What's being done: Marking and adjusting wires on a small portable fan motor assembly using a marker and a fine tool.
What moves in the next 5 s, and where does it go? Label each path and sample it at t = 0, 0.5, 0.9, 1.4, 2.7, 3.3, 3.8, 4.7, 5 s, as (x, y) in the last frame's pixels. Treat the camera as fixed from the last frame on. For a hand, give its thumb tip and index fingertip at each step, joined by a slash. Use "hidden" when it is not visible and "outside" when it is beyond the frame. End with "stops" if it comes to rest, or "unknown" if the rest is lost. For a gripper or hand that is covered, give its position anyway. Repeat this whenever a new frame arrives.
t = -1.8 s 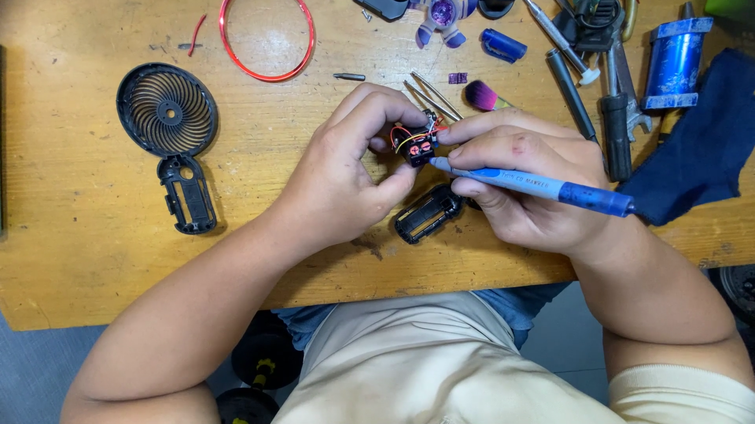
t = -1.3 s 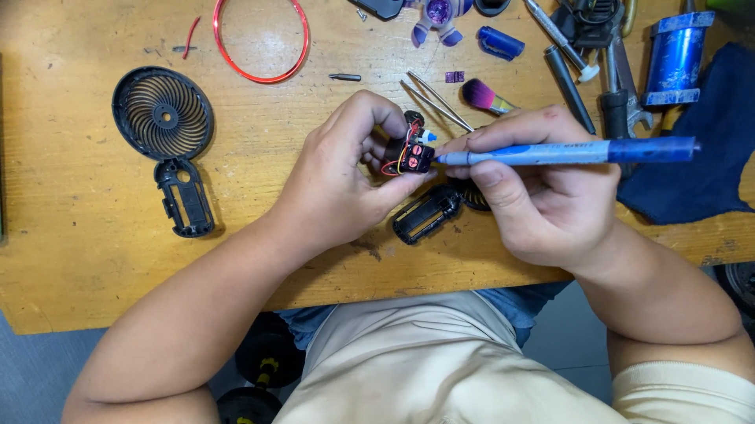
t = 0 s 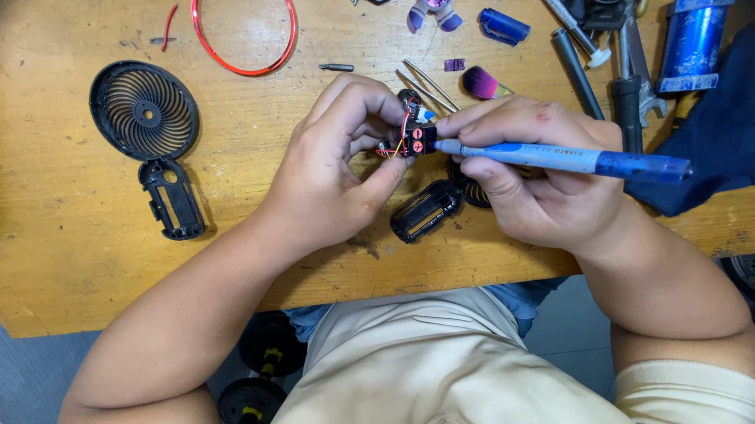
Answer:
blue marker pen: (564, 159) (555, 169) (556, 172) (555, 170) (552, 172) (569, 160) (571, 158) (573, 150) (566, 154)
right hand: (469, 161)/(468, 135) (465, 168)/(461, 140) (465, 169)/(461, 147) (465, 175)/(461, 150) (465, 177)/(460, 157) (472, 163)/(472, 139) (474, 161)/(471, 138) (473, 151)/(475, 126) (471, 152)/(471, 128)

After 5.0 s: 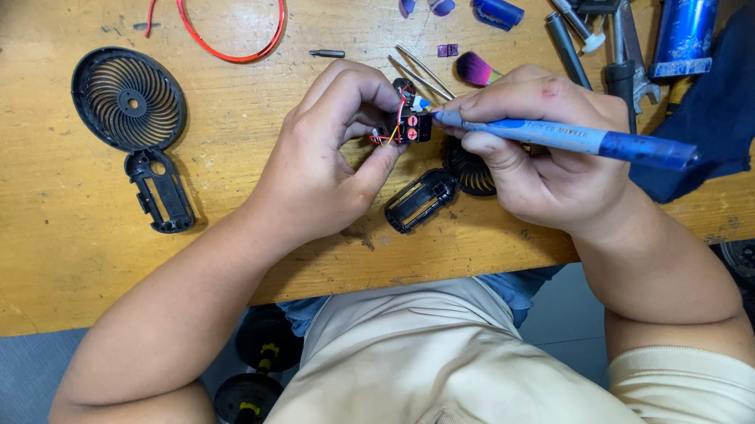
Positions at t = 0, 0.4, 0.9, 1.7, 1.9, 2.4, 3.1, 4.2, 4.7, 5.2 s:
blue marker pen: (564, 137) (564, 146) (562, 144) (614, 129) (628, 117) (640, 92) (547, 44) (538, 27) (567, 203) (645, 165)
wired fan motor and battery assembly: (412, 119) (412, 119) (411, 118) (416, 121) (413, 146) (402, 133) (402, 133) (403, 140) (398, 116) (398, 116)
small purple rectangular piece: (447, 51) (447, 51) (447, 51) (447, 51) (447, 51) (447, 51) (447, 51) hidden (452, 186) (439, 176)
left hand: (393, 140)/(395, 111) (393, 140)/(395, 110) (396, 139)/(394, 110) (400, 150)/(398, 124) (401, 182)/(401, 146) (322, 142)/(317, 106) outside (387, 156)/(383, 138) (448, 213)/(477, 164) (433, 200)/(454, 152)
right hand: (468, 136)/(468, 112) (467, 142)/(466, 117) (466, 143)/(465, 119) (508, 124)/(506, 95) (517, 104)/(521, 76) (548, 66)/(553, 34) (511, 35)/(509, 21) (476, 63)/(496, 37) (476, 220)/(521, 210) (526, 161)/(623, 159)

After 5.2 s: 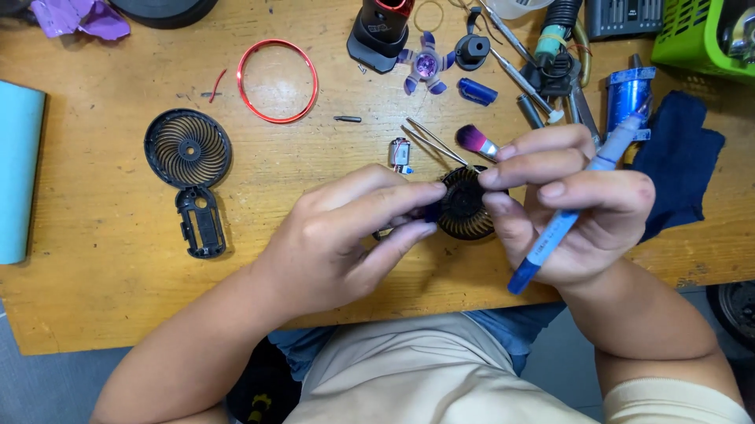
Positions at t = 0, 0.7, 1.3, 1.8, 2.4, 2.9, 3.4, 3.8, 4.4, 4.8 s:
blue marker pen: (576, 203) (533, 173) (522, 171) (515, 175) (518, 178) (515, 179) (515, 180) (513, 181) (490, 187) (478, 196)
wired fan motor and battery assembly: (400, 163) (400, 187) stops
small purple rectangular piece: (431, 212) (405, 193) stops
left hand: (426, 229)/(440, 191) (401, 205)/(417, 176) (400, 206)/(415, 180) (401, 209)/(415, 181) (399, 214)/(414, 168) (402, 208)/(406, 179) (404, 204)/(412, 183) (400, 205)/(405, 184) (399, 203)/(402, 183) (400, 204)/(397, 186)
right hand: (495, 200)/(559, 198) (469, 175)/(498, 160) (460, 182)/(483, 163) (454, 184)/(477, 162) (456, 185)/(476, 164) (455, 188)/(475, 164) (453, 189)/(473, 165) (452, 188)/(471, 165) (434, 206)/(446, 181) (432, 209)/(435, 196)

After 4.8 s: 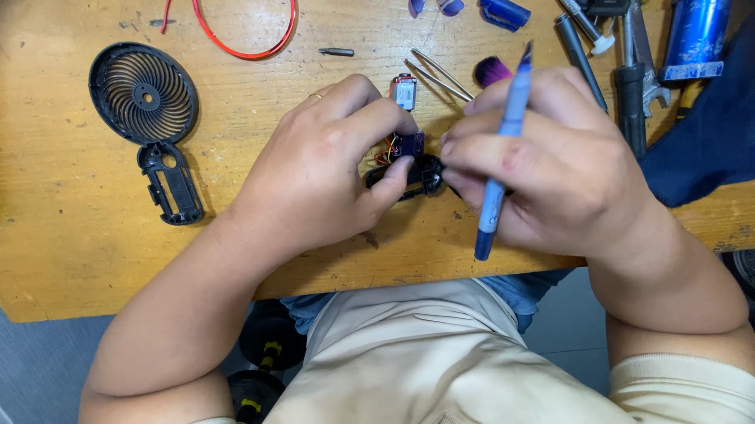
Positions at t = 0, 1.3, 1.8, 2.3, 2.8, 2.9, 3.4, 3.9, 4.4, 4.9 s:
blue marker pen: (505, 153) (424, 183) (462, 166) (440, 177) (574, 180) (578, 154) (529, 139) (514, 153) stops
wired fan motor and battery assembly: (403, 137) (393, 138) (396, 126) (396, 122) (398, 120) (400, 120) (402, 126) stops
left hand: (405, 161)/(402, 139) (371, 194)/(401, 131) (392, 156)/(402, 119) (392, 152)/(403, 114) (390, 148)/(398, 111) (394, 150)/(398, 113) (394, 158)/(386, 125) stops
right hand: (445, 170)/(450, 153) (415, 178)/(400, 180) (440, 175)/(433, 165) (431, 175)/(411, 170) (504, 178)/(467, 119) (512, 144)/(470, 100) (450, 142)/(448, 116) (442, 154)/(443, 136) (441, 161)/(442, 142) (442, 164)/(441, 137)

